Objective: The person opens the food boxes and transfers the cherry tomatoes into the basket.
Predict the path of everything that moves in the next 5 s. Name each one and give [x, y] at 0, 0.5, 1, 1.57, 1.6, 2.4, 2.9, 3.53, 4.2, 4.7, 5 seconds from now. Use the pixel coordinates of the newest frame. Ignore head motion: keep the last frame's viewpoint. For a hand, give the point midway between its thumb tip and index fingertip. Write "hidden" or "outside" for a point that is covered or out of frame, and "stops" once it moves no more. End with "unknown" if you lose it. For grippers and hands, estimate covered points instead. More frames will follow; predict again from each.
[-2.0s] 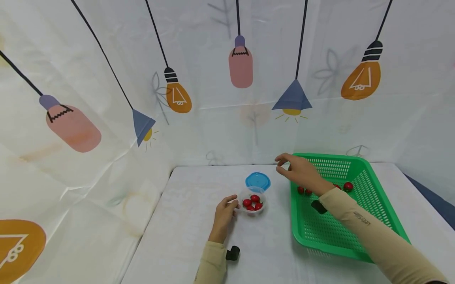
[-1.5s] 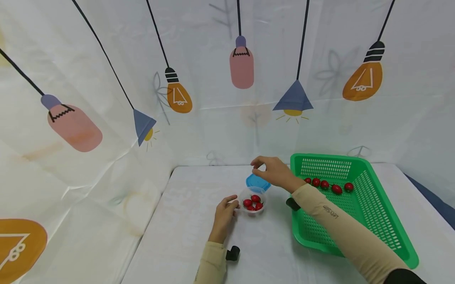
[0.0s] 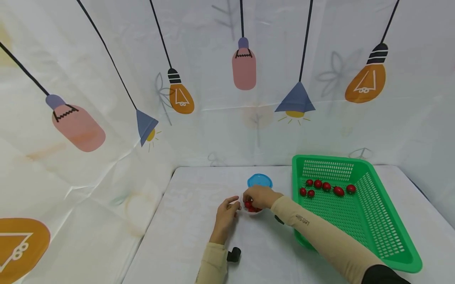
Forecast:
red cherry tomato: [248, 204] [249, 204] [249, 204] [250, 204] [250, 204] [249, 192] [260, 181] [291, 170] [317, 182] [318, 192] [319, 193]
right hand: [249, 207] [251, 208] [251, 208] [251, 208] [251, 208] [250, 196] [261, 184] [293, 174] [320, 185] [321, 195] [321, 197]

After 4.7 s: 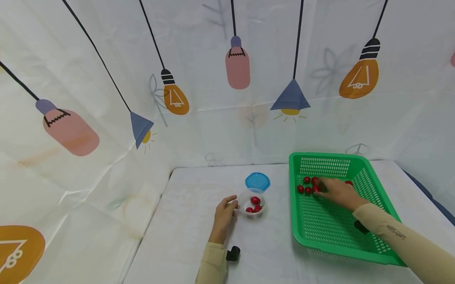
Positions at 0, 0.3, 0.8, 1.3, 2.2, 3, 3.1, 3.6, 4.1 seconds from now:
right hand: [319, 193] [319, 194] [319, 192] [305, 176] [258, 175] [248, 199] [249, 200] [253, 206] [253, 207]

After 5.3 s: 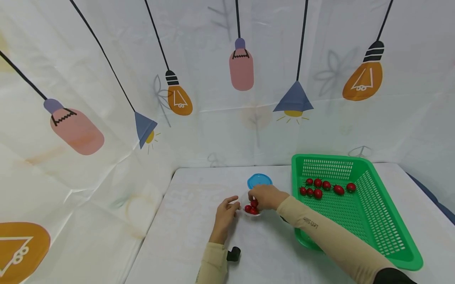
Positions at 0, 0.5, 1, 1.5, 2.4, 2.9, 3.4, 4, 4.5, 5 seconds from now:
red cherry tomato: [254, 203] [251, 201] [255, 194] [267, 183] [294, 175] [309, 175] [324, 184] [327, 193] stops
right hand: [255, 210] [252, 207] [255, 200] [268, 190] [296, 178] [311, 178] [326, 188] [332, 198] [331, 197] [324, 182]

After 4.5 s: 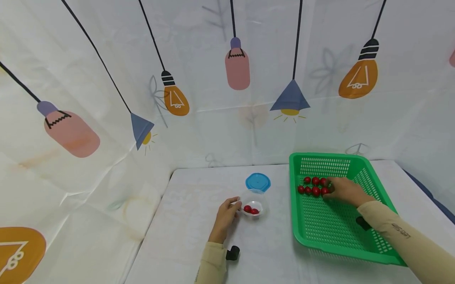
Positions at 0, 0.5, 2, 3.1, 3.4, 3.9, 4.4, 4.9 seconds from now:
right hand: [329, 195] [321, 180] [256, 171] [247, 209] [246, 211] stops

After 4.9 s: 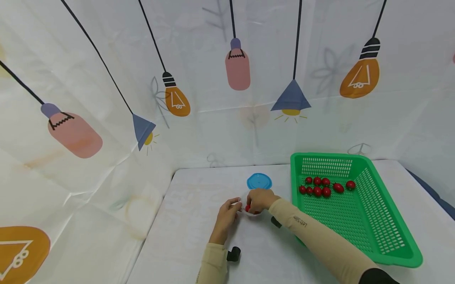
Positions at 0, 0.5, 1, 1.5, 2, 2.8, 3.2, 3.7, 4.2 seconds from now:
red cherry tomato: [247, 208] [247, 208] [247, 204] [251, 190] [263, 181] [298, 171] [318, 176] [331, 187] [335, 192]
right hand: [250, 213] [249, 213] [249, 209] [252, 196] [264, 186] [299, 176] [320, 179] [335, 193] [339, 198]

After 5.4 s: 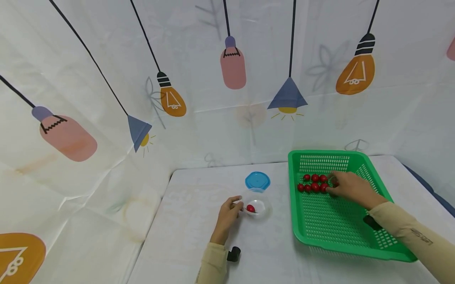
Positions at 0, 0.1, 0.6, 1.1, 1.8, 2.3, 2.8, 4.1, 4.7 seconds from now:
right hand: [330, 187] [325, 185] [296, 182] [268, 189] [252, 184] [247, 196] [249, 209] [251, 213] [249, 213]

